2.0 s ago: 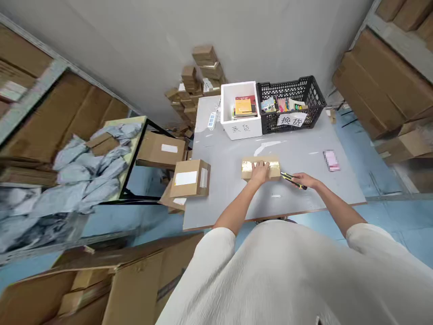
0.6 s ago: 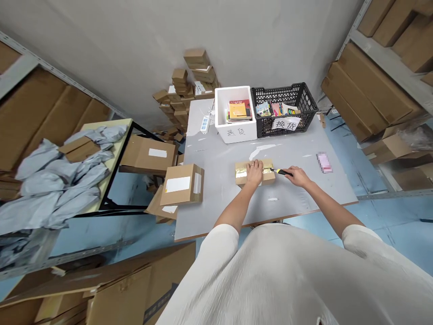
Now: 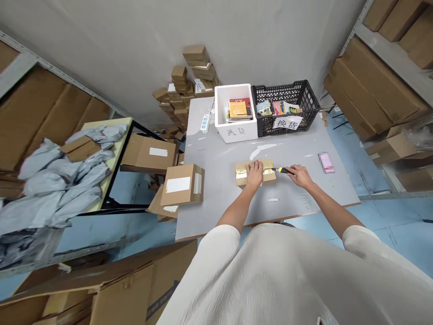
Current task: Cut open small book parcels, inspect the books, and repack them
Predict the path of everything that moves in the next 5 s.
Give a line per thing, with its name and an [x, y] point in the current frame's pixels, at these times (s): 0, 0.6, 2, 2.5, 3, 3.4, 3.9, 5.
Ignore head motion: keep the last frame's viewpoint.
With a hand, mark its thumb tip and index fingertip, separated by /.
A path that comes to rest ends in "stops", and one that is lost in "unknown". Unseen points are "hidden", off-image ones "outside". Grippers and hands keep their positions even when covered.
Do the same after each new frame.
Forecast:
black and yellow utility knife: [287, 171] [285, 172] [270, 170] [264, 157] [268, 159] [267, 171] [280, 167] [281, 174]
left hand: [262, 170]/[263, 161] [263, 171]/[264, 162] [248, 177]/[249, 172] [268, 177]/[257, 167] [257, 184]/[257, 165] [253, 182]/[255, 169] [261, 180]/[262, 170] [261, 183]/[262, 171]
right hand: [288, 174]/[284, 168] [286, 173]/[282, 169] [270, 173]/[270, 170] [265, 161]/[265, 159] [268, 161]/[268, 160] [267, 173]/[267, 173] [279, 170]/[281, 169] [278, 176]/[281, 177]

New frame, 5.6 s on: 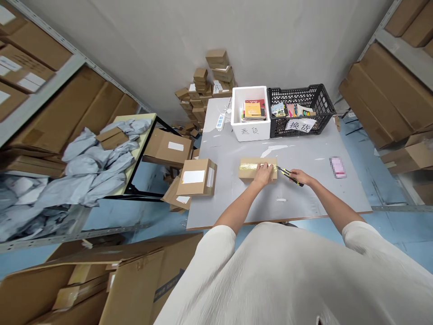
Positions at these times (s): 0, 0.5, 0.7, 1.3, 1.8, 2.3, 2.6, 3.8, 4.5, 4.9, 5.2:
small taped cardboard parcel: [258, 169] [257, 168] [258, 168] [258, 170] [257, 170] [258, 170] [258, 171] [269, 179] [267, 172] [269, 178] [268, 170]
black and yellow utility knife: [290, 176] [289, 170] [289, 172] [287, 172] [288, 171] [291, 166] [293, 168] [288, 165] [287, 170] [291, 165] [287, 162]
left hand: [270, 179]/[272, 168] [266, 167]/[268, 157] [266, 168]/[270, 157] [266, 169]/[270, 158] [266, 169]/[269, 159] [267, 170]/[269, 159] [268, 169]/[269, 159] [258, 176]/[251, 168] unknown
right hand: [285, 175]/[289, 177] [290, 171]/[288, 172] [290, 175]/[286, 171] [287, 175]/[284, 170] [289, 174]/[286, 169] [293, 170]/[291, 164] [295, 171]/[294, 165] [286, 168]/[288, 167] [286, 174]/[288, 173] [289, 168]/[291, 168] [286, 164]/[288, 163]

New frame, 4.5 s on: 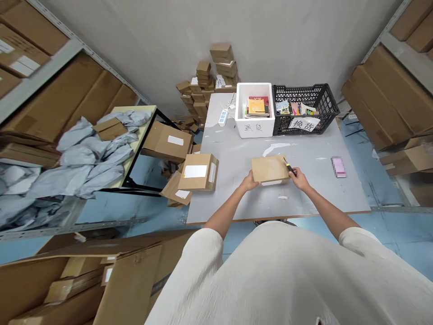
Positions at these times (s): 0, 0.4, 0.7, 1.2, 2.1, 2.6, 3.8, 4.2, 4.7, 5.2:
black and yellow utility knife: [290, 168] [294, 163] [291, 160] [291, 160] [270, 169] [270, 168] [271, 168] [282, 166] [304, 166] [304, 167]
right hand: [289, 172]/[291, 171] [292, 166]/[294, 166] [289, 162]/[291, 161] [289, 165]/[291, 164] [272, 171]/[270, 170] [270, 169]/[268, 169] [270, 169]/[270, 170] [280, 168]/[281, 169] [301, 167]/[300, 168] [304, 168]/[301, 167]

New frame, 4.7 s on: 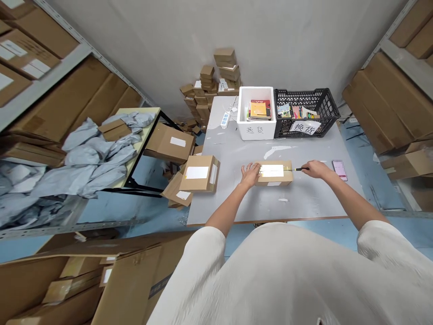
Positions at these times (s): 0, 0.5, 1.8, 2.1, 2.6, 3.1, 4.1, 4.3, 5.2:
black and yellow utility knife: [304, 169] [305, 170] [303, 179] [303, 174] [301, 173] [300, 174] [302, 172] [303, 171] [281, 163]
left hand: [257, 175]/[262, 166] [280, 182]/[282, 173] [279, 182]/[281, 172] [281, 179]/[282, 169] [281, 171]/[282, 160] [281, 170]/[282, 162] [279, 170]/[282, 163] [279, 170]/[281, 164] [275, 183]/[274, 170]
right hand: [302, 170]/[301, 171] [305, 171]/[301, 170] [303, 178]/[305, 183] [306, 174]/[305, 179] [304, 177]/[299, 172] [302, 177]/[298, 172] [303, 175]/[299, 170] [305, 172]/[302, 168] [282, 166]/[281, 164]

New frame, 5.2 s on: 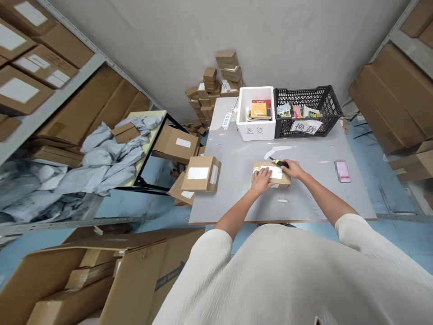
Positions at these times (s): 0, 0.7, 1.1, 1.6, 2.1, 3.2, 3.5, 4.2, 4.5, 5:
small taped cardboard parcel: [271, 173] [269, 171] [269, 170] [263, 172] [261, 174] stops
black and yellow utility knife: [281, 163] [279, 173] [280, 163] [282, 167] [292, 171] [292, 180] [295, 185] [288, 179] stops
left hand: [274, 183]/[273, 171] [266, 174]/[267, 168] [278, 182]/[270, 165] [271, 181]/[272, 169] [273, 185]/[274, 174] [271, 188]/[273, 177] [271, 186]/[274, 175] [270, 174]/[274, 166] stops
right hand: [281, 167]/[280, 164] [280, 175]/[279, 173] [281, 166]/[281, 164] [281, 169]/[282, 169] [292, 172]/[292, 173] [287, 182]/[292, 183] [290, 185]/[294, 187] [290, 182]/[286, 176] stops

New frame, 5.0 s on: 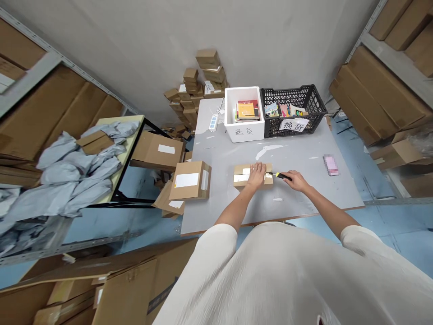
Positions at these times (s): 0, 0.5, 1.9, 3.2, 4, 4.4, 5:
black and yellow utility knife: [282, 176] [293, 166] [284, 178] stops
left hand: [263, 175]/[266, 165] [264, 176]/[265, 165] [245, 180]/[239, 170] [246, 183]/[245, 179] [250, 196]/[255, 186] [242, 194]/[236, 178] [245, 192]/[243, 166]
right hand: [284, 179]/[280, 174] [294, 171]/[293, 166] [270, 177]/[269, 168] [266, 165]/[265, 162] [264, 173]/[265, 163] [259, 174]/[264, 163] [271, 172]/[270, 161]

